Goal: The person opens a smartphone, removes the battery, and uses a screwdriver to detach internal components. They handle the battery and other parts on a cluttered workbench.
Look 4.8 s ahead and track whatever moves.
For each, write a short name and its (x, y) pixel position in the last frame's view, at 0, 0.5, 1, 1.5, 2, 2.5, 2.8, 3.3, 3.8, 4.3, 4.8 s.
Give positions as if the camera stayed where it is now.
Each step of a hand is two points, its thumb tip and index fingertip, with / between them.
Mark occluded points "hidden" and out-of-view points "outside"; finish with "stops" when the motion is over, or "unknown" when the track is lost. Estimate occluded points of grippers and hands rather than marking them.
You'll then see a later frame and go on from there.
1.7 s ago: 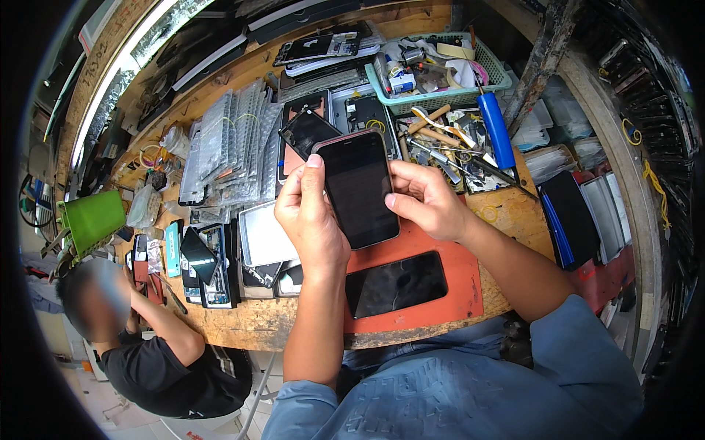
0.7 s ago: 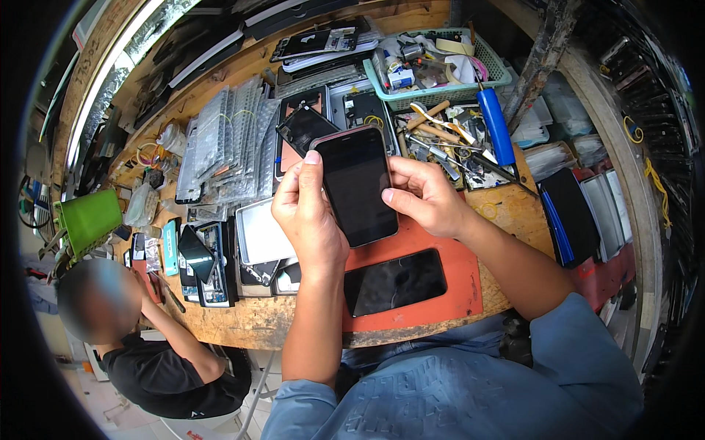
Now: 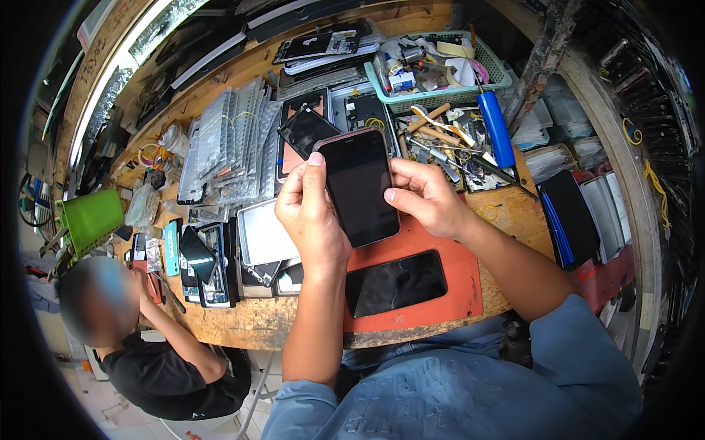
right hand: (384, 195)/(384, 193) (389, 188)/(385, 192) (389, 197)/(387, 193) (388, 180)/(394, 194) (392, 193)/(386, 195) (385, 195)/(386, 195) (383, 194)/(381, 191) (381, 195)/(382, 194) (389, 194)/(389, 196) (391, 198)/(384, 196) (386, 193)/(391, 197)

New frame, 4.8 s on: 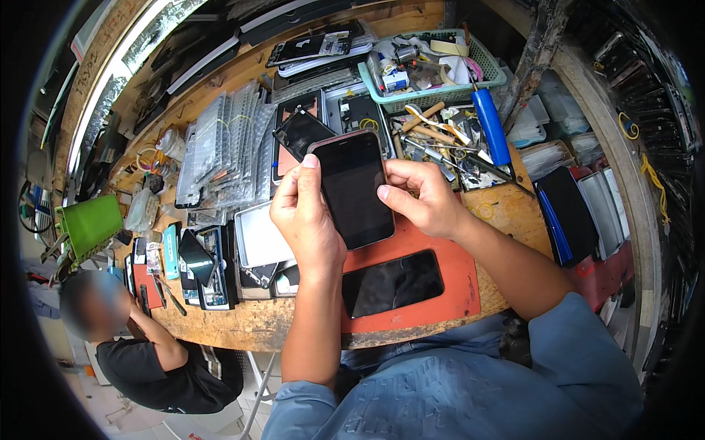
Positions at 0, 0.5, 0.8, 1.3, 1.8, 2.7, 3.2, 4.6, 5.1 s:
right hand: (381, 194)/(386, 197) (386, 196)/(368, 186) (385, 195)/(382, 197) (382, 193)/(381, 196) (379, 189)/(381, 196) (381, 194)/(383, 197) (381, 194)/(385, 198) (380, 194)/(379, 197) (380, 197)/(377, 197)

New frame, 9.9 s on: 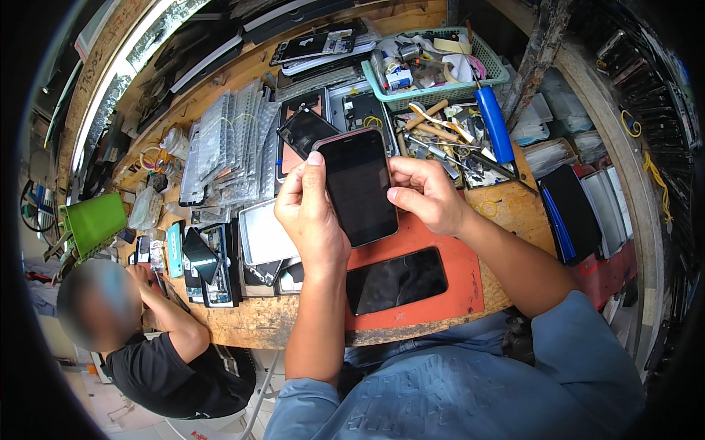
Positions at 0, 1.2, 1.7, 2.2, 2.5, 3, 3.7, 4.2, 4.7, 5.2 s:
right hand: (391, 194)/(382, 192) (379, 198)/(378, 192) (385, 201)/(382, 194) (389, 208)/(382, 192) (378, 213)/(373, 187) (378, 195)/(383, 190) (376, 212)/(372, 186) (377, 201)/(380, 190) (379, 195)/(389, 191) (379, 204)/(371, 185)

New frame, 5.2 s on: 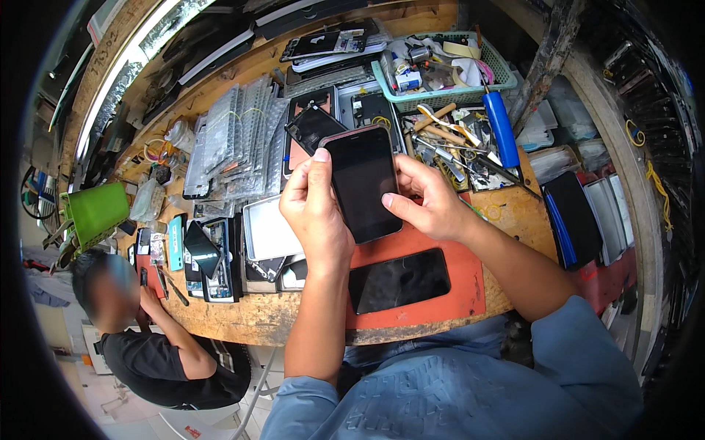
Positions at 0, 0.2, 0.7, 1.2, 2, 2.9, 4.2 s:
right hand: (386, 204)/(378, 185) (388, 201)/(379, 183) (390, 193)/(393, 193) (392, 194)/(391, 192) (386, 214)/(375, 178) (394, 192)/(397, 196) (389, 184)/(397, 196)

